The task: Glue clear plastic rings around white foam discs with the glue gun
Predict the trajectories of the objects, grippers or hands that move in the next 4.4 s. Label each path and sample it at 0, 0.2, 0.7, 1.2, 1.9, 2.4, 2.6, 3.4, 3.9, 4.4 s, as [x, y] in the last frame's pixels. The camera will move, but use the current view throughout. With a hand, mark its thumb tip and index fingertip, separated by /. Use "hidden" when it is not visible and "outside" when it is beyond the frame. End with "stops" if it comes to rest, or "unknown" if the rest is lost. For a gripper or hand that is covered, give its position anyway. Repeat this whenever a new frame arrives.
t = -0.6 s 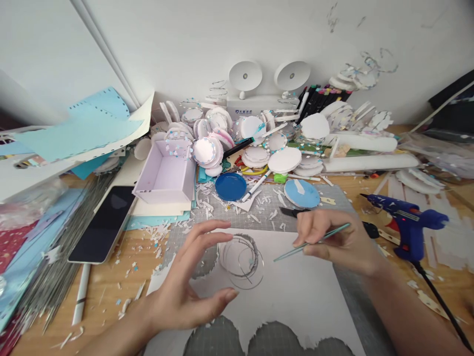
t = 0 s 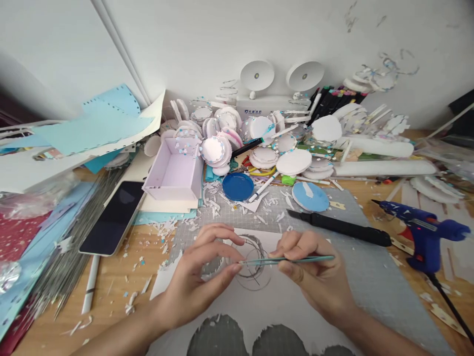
teal tweezers: [290, 260] [292, 256] [291, 256] [222, 263] [216, 304] [217, 307] [217, 310] [225, 310] [233, 307] [233, 310]
blue hot glue gun: [421, 229] [421, 229] [421, 229] [421, 229] [421, 229] [426, 226] [425, 226] [340, 231] [304, 249] [303, 250]
left hand: [238, 266]/[246, 266] [237, 262]/[243, 264] [240, 264]/[245, 266] [227, 265]/[214, 301] [220, 263]/[210, 292] [223, 268]/[208, 298] [222, 269]/[213, 297] [230, 278]/[207, 292] [233, 294]/[212, 302] [235, 295]/[211, 301]
right hand: [280, 263]/[290, 262] [283, 260]/[294, 258] [284, 257]/[294, 257] [248, 305]/[234, 321] [401, 244]/[417, 266] [415, 234]/[431, 259] [409, 232]/[437, 259] [310, 234]/[323, 254] [290, 256]/[289, 253] [290, 254]/[289, 253]

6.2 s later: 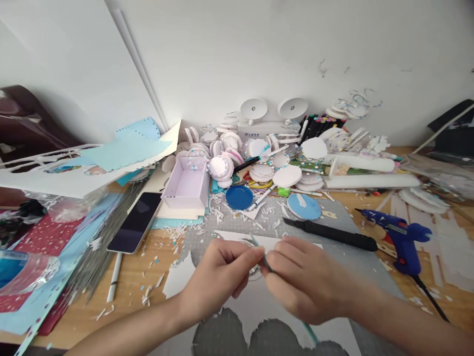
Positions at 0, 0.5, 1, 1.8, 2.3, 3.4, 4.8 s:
teal tweezers: [285, 289] [326, 245] [309, 261] [311, 278] [311, 263] [297, 247] [297, 270]
left hand: [258, 245]/[252, 287] [247, 273]/[251, 238] [247, 287]/[247, 238] [251, 303]/[245, 242] [251, 296]/[245, 238] [252, 285]/[242, 224] [246, 252]/[248, 236]
right hand: [274, 271]/[270, 286] [308, 230]/[322, 238] [293, 251]/[303, 257] [289, 270]/[308, 273] [295, 252]/[305, 258] [285, 236]/[295, 247] [283, 279]/[289, 273]

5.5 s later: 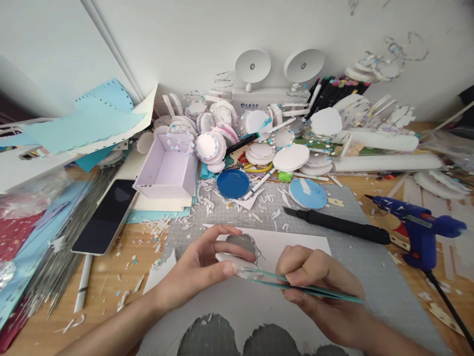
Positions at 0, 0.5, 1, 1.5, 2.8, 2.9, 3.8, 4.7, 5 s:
teal tweezers: [306, 287] [324, 248] [300, 237] [307, 234] [293, 219] [294, 220] [291, 220] [288, 226] [287, 225]
white foam disc with clear plastic rings: [238, 266] [218, 233] [242, 278] [236, 290] stops
left hand: [238, 265]/[241, 234] [214, 235]/[212, 203] [243, 313]/[251, 250] [214, 355]/[227, 281] [148, 274]/[154, 275] [151, 266]/[158, 265] [226, 210]/[227, 216] [220, 253]/[230, 246] [240, 341]/[237, 265]
right hand: [288, 290]/[294, 290] [321, 239]/[321, 252] [292, 226]/[299, 243] [293, 228]/[293, 228] [286, 222]/[298, 220] [288, 220]/[299, 219] [287, 222]/[296, 220] [280, 224]/[290, 228] [277, 225]/[287, 226]

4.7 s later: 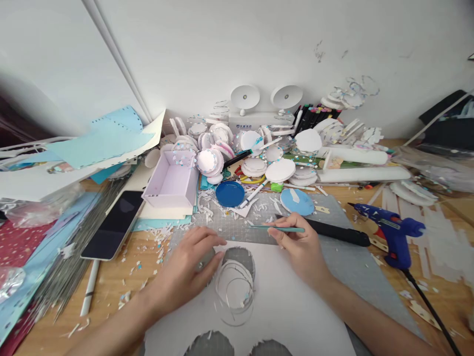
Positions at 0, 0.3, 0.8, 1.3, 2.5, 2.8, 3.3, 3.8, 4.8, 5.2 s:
teal tweezers: [278, 228] [277, 228] [274, 227] [274, 226] [274, 175] [303, 115] [266, 156] [269, 166] [276, 185] [290, 217]
lilac open box: [171, 179] [171, 179] [173, 178] [173, 192] [174, 210] [179, 220] [201, 220] [183, 223] [225, 189] [233, 218]
beaded white and pink foam disc ornament: [210, 162] [210, 162] [210, 162] [210, 162] [244, 186] [275, 139] [268, 146] stops
layered white foam disc ornament with beaded spiral: [184, 146] [184, 146] [184, 146] [184, 146] [184, 146] [184, 146] [236, 161] [255, 142] [294, 103] [294, 103]
left hand: [218, 253]/[227, 247] [237, 336]/[234, 263] [178, 203]/[179, 200] [166, 234]/[182, 232] [163, 261]/[183, 251] [160, 279]/[183, 264] [179, 276]/[196, 269] [156, 285]/[179, 272] [198, 234]/[215, 231] [186, 226]/[194, 193]
right hand: [271, 227]/[280, 231] [268, 227]/[277, 229] [268, 227]/[277, 229] [270, 224]/[279, 227] [252, 187]/[258, 182] [274, 128]/[283, 120] [246, 163]/[254, 166] unknown

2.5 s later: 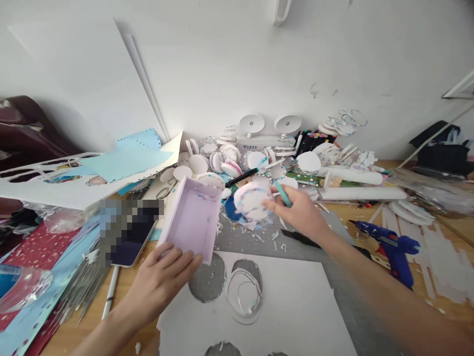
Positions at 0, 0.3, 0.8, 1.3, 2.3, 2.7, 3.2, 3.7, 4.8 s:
teal tweezers: [281, 193] [304, 144] [274, 177] [277, 185] [283, 202] [296, 231] [287, 234] [279, 237] [242, 227]
lilac open box: [192, 221] [196, 229] [216, 230] [199, 233] [236, 203] [243, 231] [236, 207] [230, 195] [231, 200]
beaded white and pink foam disc ornament: [253, 201] [281, 161] [275, 167] stops
layered white foam disc ornament with beaded spiral: [210, 182] [210, 182] [248, 179] [267, 162] [297, 133] stops
left hand: [186, 265]/[201, 258] [183, 281]/[201, 270] [202, 278]/[214, 275] [180, 287]/[197, 277] [213, 244]/[228, 242] [203, 236]/[212, 206] [209, 234]/[204, 207] [216, 234]/[203, 209] [220, 235]/[205, 212]
right hand: [262, 202]/[267, 198] [280, 153]/[287, 146] [257, 182]/[263, 184] unknown

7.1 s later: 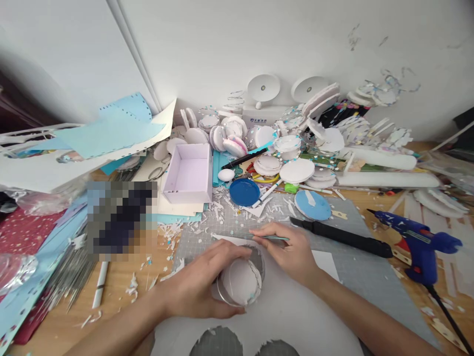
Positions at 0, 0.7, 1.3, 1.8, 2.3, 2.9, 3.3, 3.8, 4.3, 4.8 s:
teal tweezers: [269, 236] [274, 230] [260, 241] [258, 241] [261, 236] [258, 241] [272, 231] [277, 225] stops
white foam disc with clear plastic rings: [241, 281] [237, 272] [249, 307] [250, 307] [248, 301] [249, 303] [242, 283] stops
left hand: [240, 313]/[255, 258] [238, 305]/[248, 249] [250, 346]/[265, 280] [251, 346]/[267, 281] [250, 336]/[266, 277] [250, 335]/[266, 276] [247, 323]/[259, 260] [152, 205]/[131, 190] [148, 205]/[124, 196] [147, 206]/[120, 192]
right hand: [256, 237]/[253, 236] [263, 230]/[261, 229] [251, 242]/[248, 240] [251, 242]/[247, 242] [254, 237]/[252, 236] [253, 242]/[249, 243] [262, 231]/[261, 233] [267, 224]/[268, 225] stops

